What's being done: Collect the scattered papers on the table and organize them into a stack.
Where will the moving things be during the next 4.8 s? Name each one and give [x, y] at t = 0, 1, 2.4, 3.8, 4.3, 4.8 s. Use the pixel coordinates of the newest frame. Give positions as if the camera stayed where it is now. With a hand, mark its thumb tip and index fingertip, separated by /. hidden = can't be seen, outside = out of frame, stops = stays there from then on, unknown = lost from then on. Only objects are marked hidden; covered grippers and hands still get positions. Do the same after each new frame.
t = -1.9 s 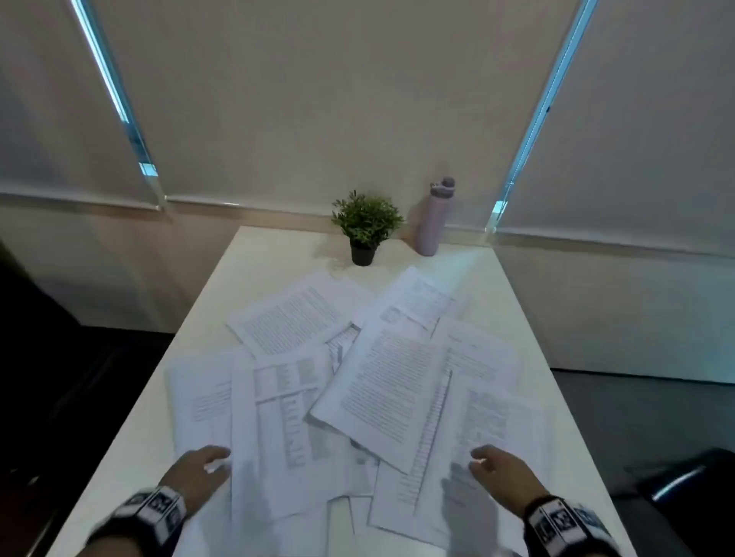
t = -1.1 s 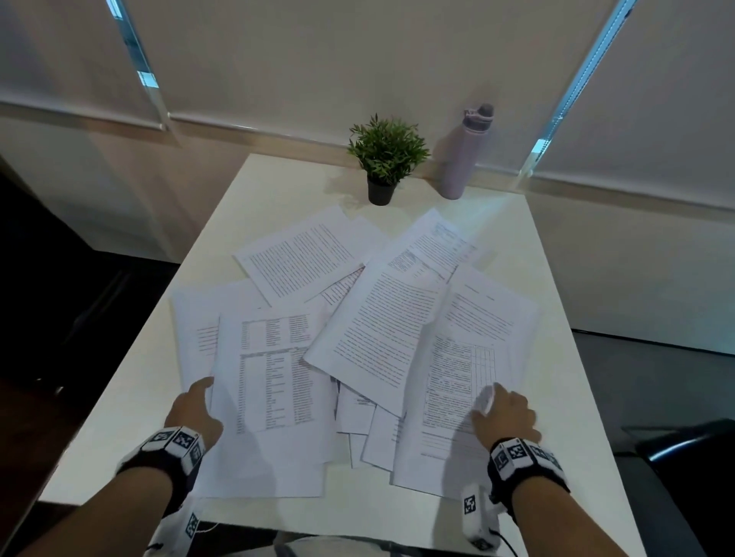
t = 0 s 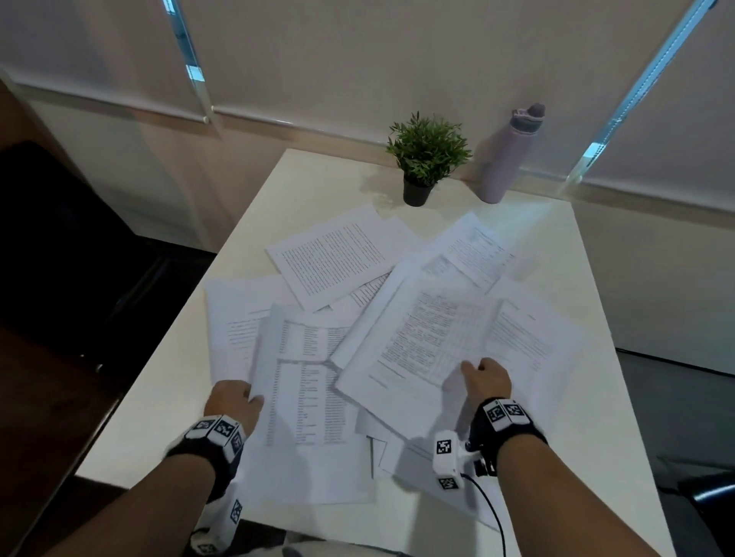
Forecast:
paper stack with printed list on top: [305, 396] [278, 379] [312, 347] [325, 382] [322, 384] [351, 383]
bunch of papers with printed form: [419, 350] [448, 384] [438, 362] [440, 365] [416, 376] hidden
left hand: [258, 394]/[248, 408] [231, 388]/[222, 397] [255, 361]/[253, 345] [283, 391]/[275, 372] [281, 394]/[272, 378] [306, 383]/[300, 374]
right hand: [466, 364]/[473, 378] [497, 399]/[505, 412] [467, 368]/[463, 353] [476, 400]/[494, 372] [439, 401]/[451, 365] [411, 414]/[400, 389]

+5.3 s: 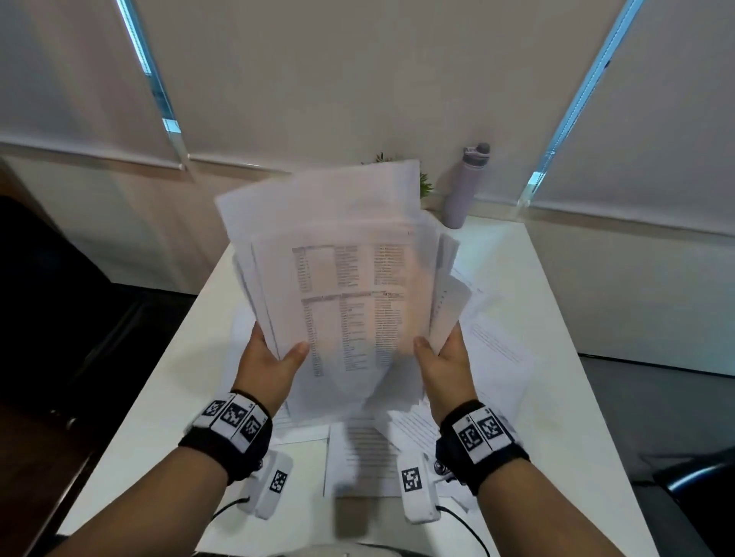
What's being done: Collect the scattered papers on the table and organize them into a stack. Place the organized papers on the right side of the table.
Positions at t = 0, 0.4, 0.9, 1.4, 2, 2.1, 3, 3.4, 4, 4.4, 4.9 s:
paper stack with printed list on top: [347, 301] [354, 358] [355, 369] [352, 374] [352, 380] [351, 379] [350, 383] [349, 380] [348, 375] [324, 355] [262, 388]
left hand: [308, 343]/[289, 314] [320, 353]/[308, 330] [292, 391]/[302, 342] [301, 362]/[295, 333] [279, 314]/[290, 312] [305, 339]/[285, 318] [279, 318]/[284, 313] [307, 371]/[279, 336] [305, 387]/[303, 370] [272, 377]/[272, 360] [212, 425]/[209, 412]
right hand: [415, 339]/[423, 308] [423, 327]/[455, 271] [422, 369]/[442, 313] [410, 380]/[410, 338] [401, 389]/[402, 345] [400, 390]/[401, 347] [399, 390]/[398, 356] [397, 395]/[397, 348] [384, 385]/[383, 357] [411, 355]/[406, 336] [383, 410]/[384, 372]

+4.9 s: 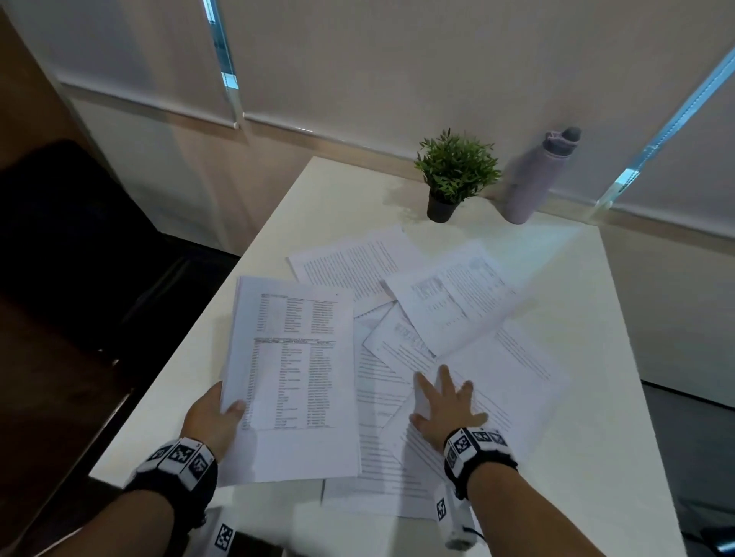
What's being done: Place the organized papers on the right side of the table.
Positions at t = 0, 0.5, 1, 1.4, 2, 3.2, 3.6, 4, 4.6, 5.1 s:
paper stack with printed list on top: [292, 377] [296, 383] [515, 439] [592, 485] [569, 457] stops
paper stack with text page on top: [354, 264] [354, 264] [354, 264] [354, 264] [354, 264] [316, 276] [295, 282] [253, 349] [271, 360] [275, 381]
bunch of papers with small tables: [452, 296] [452, 296] [452, 296] [452, 296] [421, 293] [404, 404] [409, 353] [393, 324] [396, 297] [373, 394]
left hand: [238, 402]/[237, 387] [245, 402]/[241, 385] [367, 409]/[354, 372] [316, 441]/[304, 383] [286, 360]/[290, 332] [301, 334]/[298, 325] [271, 335]/[272, 318] [238, 431]/[241, 423] [230, 394]/[213, 342] [228, 394]/[213, 365]
right hand: [412, 414]/[418, 373] [383, 383]/[396, 365] [558, 446]/[552, 438] [632, 490]/[640, 475] [421, 347]/[425, 329] [473, 453]/[470, 443] [484, 407]/[487, 380] [453, 363]/[462, 342] [454, 350]/[459, 326] [448, 435]/[442, 406]

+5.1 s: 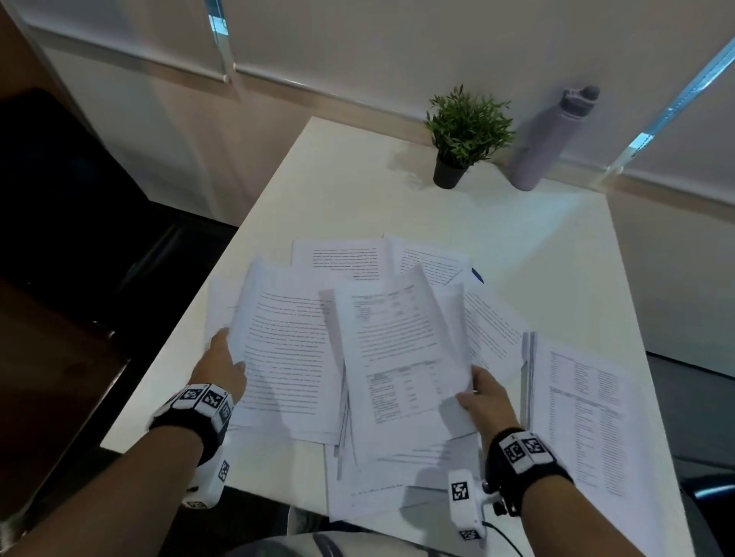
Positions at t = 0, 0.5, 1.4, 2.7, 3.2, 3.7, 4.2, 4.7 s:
paper stack with text page on top: [287, 350] [284, 341] [247, 246] [254, 297] [353, 334] [375, 369] [408, 266] [416, 308]
bunch of papers with small tables: [400, 362] [402, 337] [436, 330] [402, 292] [418, 332] hidden hidden hidden
left hand: [239, 364]/[221, 335] [241, 354]/[234, 355] [225, 305]/[213, 280] [218, 325]/[212, 306] [309, 329]/[309, 329] [332, 354]/[336, 328] [356, 315]/[353, 294] [382, 316]/[376, 290]
right hand: [461, 400]/[455, 373] [463, 385]/[457, 366] [493, 366]/[489, 356] [455, 314]/[452, 306] [431, 365]/[433, 327] [439, 368]/[436, 368] [476, 307]/[483, 277] [513, 306]/[534, 241]

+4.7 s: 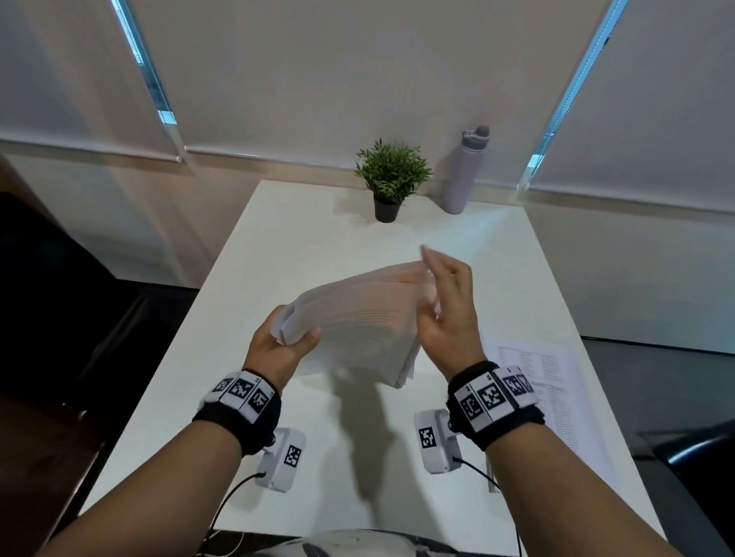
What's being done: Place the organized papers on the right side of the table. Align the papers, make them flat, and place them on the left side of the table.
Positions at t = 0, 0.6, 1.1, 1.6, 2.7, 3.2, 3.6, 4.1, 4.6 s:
paper stack with text page on top: [358, 322] [351, 320] [358, 319] [356, 317] [370, 336] [370, 332] [379, 337] [517, 398] [525, 406]
left hand: [324, 330]/[314, 309] [310, 318]/[298, 301] [303, 313]/[286, 266] [324, 329]/[308, 301] [329, 359]/[328, 342] [333, 353]/[332, 342] [346, 360]/[342, 345] [395, 399]/[394, 381] [392, 403]/[389, 391]
right hand: [427, 303]/[427, 249] [411, 321]/[414, 273] [420, 315]/[434, 263] [406, 331]/[402, 295] [427, 335]/[416, 317] [418, 337]/[412, 334] [432, 344]/[425, 350] [578, 407]/[578, 411] [575, 434]/[599, 419]

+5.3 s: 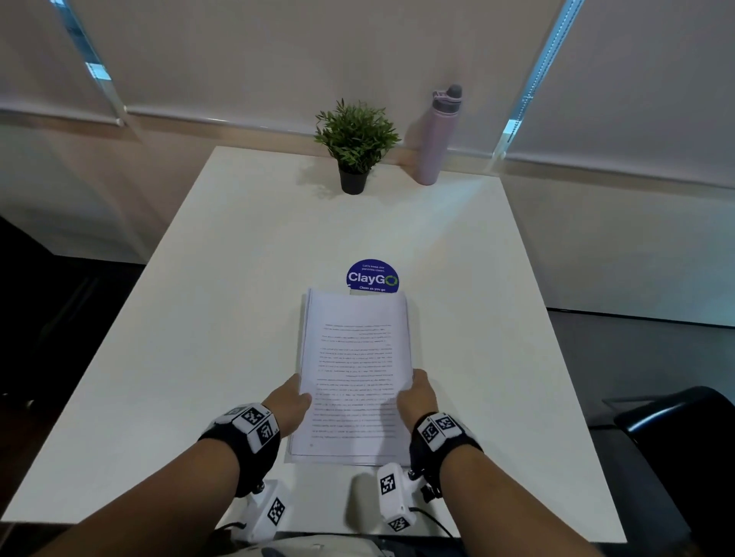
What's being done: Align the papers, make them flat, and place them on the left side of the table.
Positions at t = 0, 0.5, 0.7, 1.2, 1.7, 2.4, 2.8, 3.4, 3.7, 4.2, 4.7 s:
paper stack with text page on top: [354, 374] [317, 290] [320, 302] [310, 313] [300, 310] [282, 289] [296, 292] [301, 284] [314, 308] [302, 316] [281, 320]
left hand: [308, 393]/[312, 379] [265, 322]/[267, 295] [267, 328]/[270, 304] [262, 289]/[266, 282] [277, 297]/[269, 290] [230, 269]/[224, 261] [251, 312]/[252, 311] [250, 313]/[252, 299] [260, 333]/[261, 316] [262, 334]/[256, 324] [256, 330]/[250, 325]
right hand: [408, 394]/[401, 378] [381, 334]/[370, 309] [376, 333]/[368, 299] [385, 288]/[369, 243] [361, 289]/[336, 248] [356, 328]/[357, 318] [362, 327]/[353, 323] [367, 320]/[360, 297] [368, 329]/[360, 298] [372, 294]/[357, 250] [312, 305]/[276, 251]

